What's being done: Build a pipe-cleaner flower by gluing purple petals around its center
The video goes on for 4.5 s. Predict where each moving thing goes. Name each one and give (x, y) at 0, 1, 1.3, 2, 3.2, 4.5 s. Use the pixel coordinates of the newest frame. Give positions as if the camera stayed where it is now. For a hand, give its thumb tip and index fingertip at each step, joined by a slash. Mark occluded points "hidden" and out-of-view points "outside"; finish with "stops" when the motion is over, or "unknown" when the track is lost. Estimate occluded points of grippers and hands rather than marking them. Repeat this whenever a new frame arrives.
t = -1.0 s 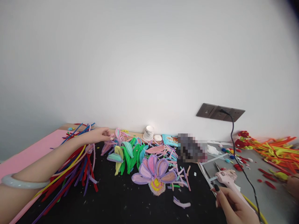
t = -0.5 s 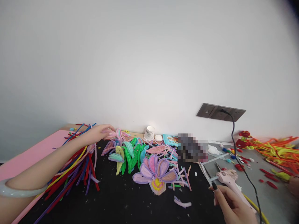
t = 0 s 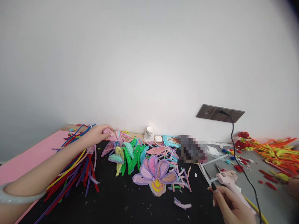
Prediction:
pink-purple pipe-cleaner petal: (110, 134) (165, 154) (159, 174) (153, 178) (156, 179) (157, 181)
pink hot glue gun: (228, 181) (228, 181) (233, 186) (234, 181) (191, 192) (195, 191)
left hand: (112, 133)/(113, 133) (170, 162)/(167, 160) (158, 167)/(157, 172) (151, 182)/(159, 173) (150, 182)/(152, 175) (153, 182)/(153, 177)
right hand: (212, 190)/(216, 200) (214, 176)/(214, 181) (231, 195)/(241, 194) (230, 194)/(227, 189) (186, 199)/(185, 197) (190, 199)/(186, 193)

